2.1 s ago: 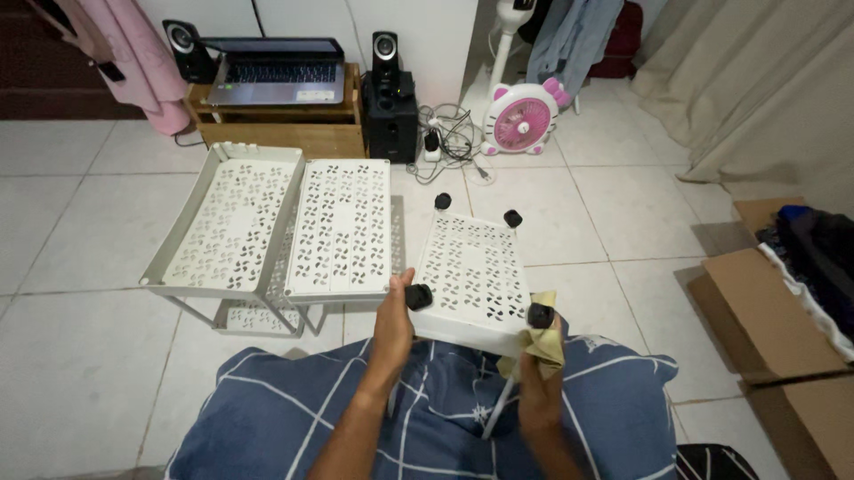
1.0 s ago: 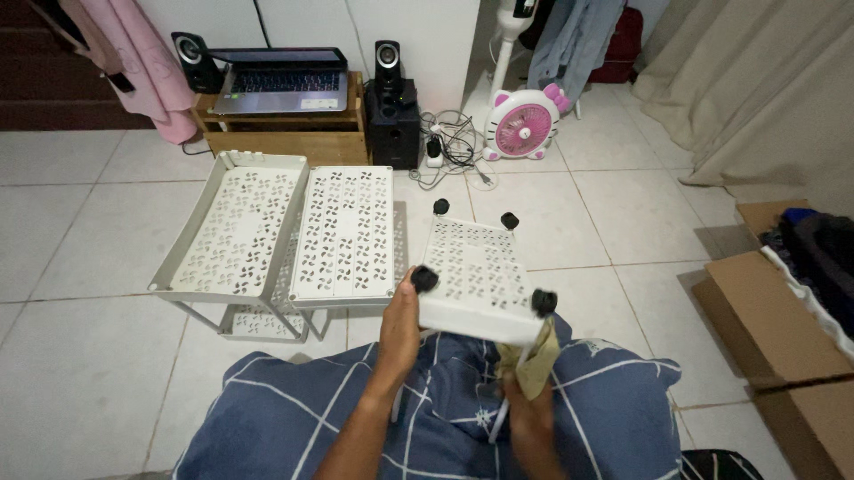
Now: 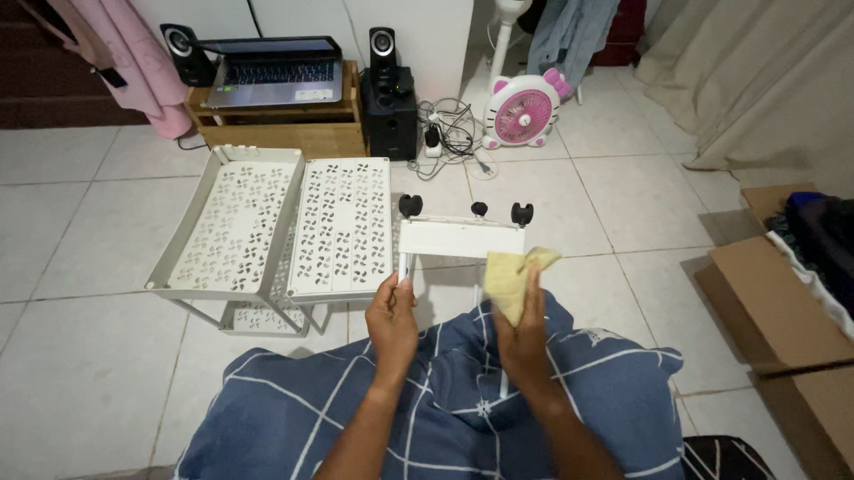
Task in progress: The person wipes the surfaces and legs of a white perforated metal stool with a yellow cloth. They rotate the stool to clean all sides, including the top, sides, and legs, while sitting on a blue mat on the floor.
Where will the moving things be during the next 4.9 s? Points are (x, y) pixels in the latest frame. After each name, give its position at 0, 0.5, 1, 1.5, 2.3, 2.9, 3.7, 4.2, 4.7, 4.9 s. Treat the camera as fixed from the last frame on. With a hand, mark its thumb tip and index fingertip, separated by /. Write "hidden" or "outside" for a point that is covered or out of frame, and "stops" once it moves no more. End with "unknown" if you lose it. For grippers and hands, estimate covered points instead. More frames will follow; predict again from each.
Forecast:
white perforated rack tier with legs and black wheels: (462, 243) (451, 241) (456, 244) (484, 247) (494, 227) (433, 279) (518, 312) (534, 317) (506, 320) (512, 317)
yellow cloth: (511, 280) (506, 316) (562, 288) (567, 264) (566, 264) (489, 312) (574, 316) (448, 320) (592, 302) (474, 318)
left hand: (407, 283)/(406, 272) (401, 286)/(397, 274) (404, 287)/(402, 276) (447, 303)/(445, 285) (395, 303)/(423, 302) (386, 271)/(325, 240) (412, 284)/(411, 258) (428, 297)/(427, 278) (411, 286)/(411, 276) (413, 287)/(415, 276)
right hand: (495, 304)/(539, 265) (500, 334)/(505, 323) (559, 300)/(575, 286) (611, 254)/(556, 244) (561, 279)/(552, 250) (490, 354)/(490, 293) (595, 355)/(562, 294) (468, 364)/(444, 323) (582, 338)/(582, 293) (480, 358)/(467, 313)

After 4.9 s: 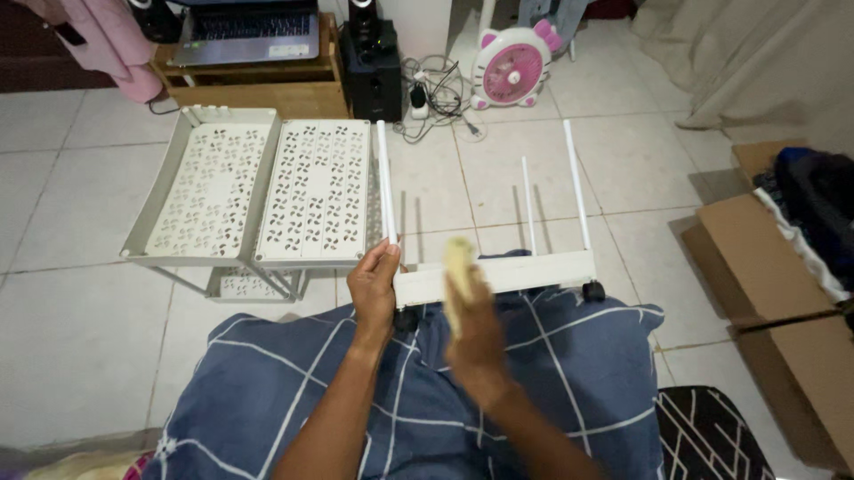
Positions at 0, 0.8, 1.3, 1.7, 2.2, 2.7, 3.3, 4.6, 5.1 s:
white perforated rack tier with legs and black wheels: (496, 276) (500, 281) (510, 278) (496, 285) (499, 286) (500, 282) (492, 269) (481, 244) (496, 231)
yellow cloth: (458, 277) (541, 268) (410, 289) (518, 259) (539, 253) (441, 262) (502, 205) (528, 213) (429, 253)
left hand: (395, 248)/(397, 238) (398, 252)/(401, 243) (395, 257)/(399, 250) (401, 253)/(406, 245) (400, 254)/(405, 244) (393, 253)/(401, 243) (391, 240)/(397, 230) (376, 216)/(382, 210) (381, 217)/(388, 210)
right hand: (464, 317)/(450, 273) (532, 306)/(534, 261) (420, 338)/(402, 305) (526, 295)/(518, 269) (519, 286)/(523, 260) (462, 303)/(441, 280) (517, 246)/(497, 209) (538, 231)/(536, 209) (461, 270)/(436, 258)

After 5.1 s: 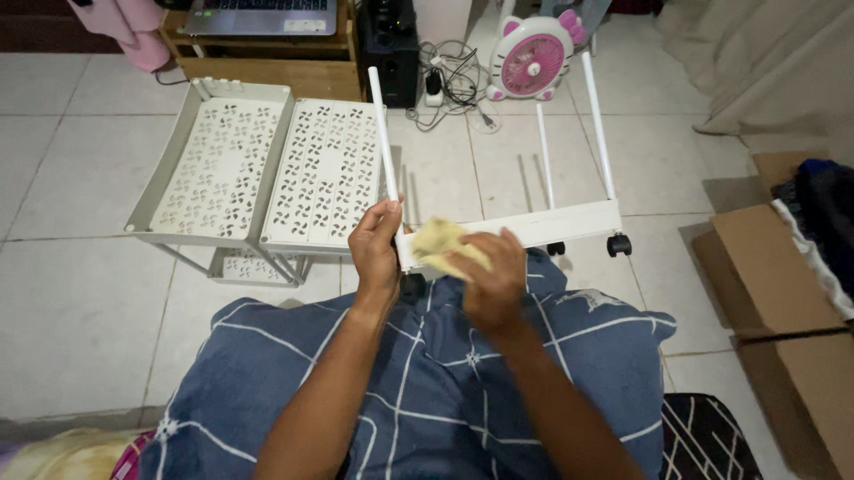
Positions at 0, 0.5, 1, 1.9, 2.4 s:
white perforated rack tier with legs and black wheels: (514, 228) (514, 247) (518, 248) (522, 261) (549, 278)
yellow cloth: (443, 247) (583, 207) (448, 238) (440, 247) (501, 234)
left hand: (395, 205)/(402, 198) (401, 210)/(408, 203) (402, 215)/(408, 204) (403, 216)/(418, 209) (411, 219)/(442, 220)
right hand: (475, 267)/(450, 253) (585, 243)/(585, 213) (471, 272)/(452, 254) (442, 294)/(433, 260) (498, 262)/(509, 231)

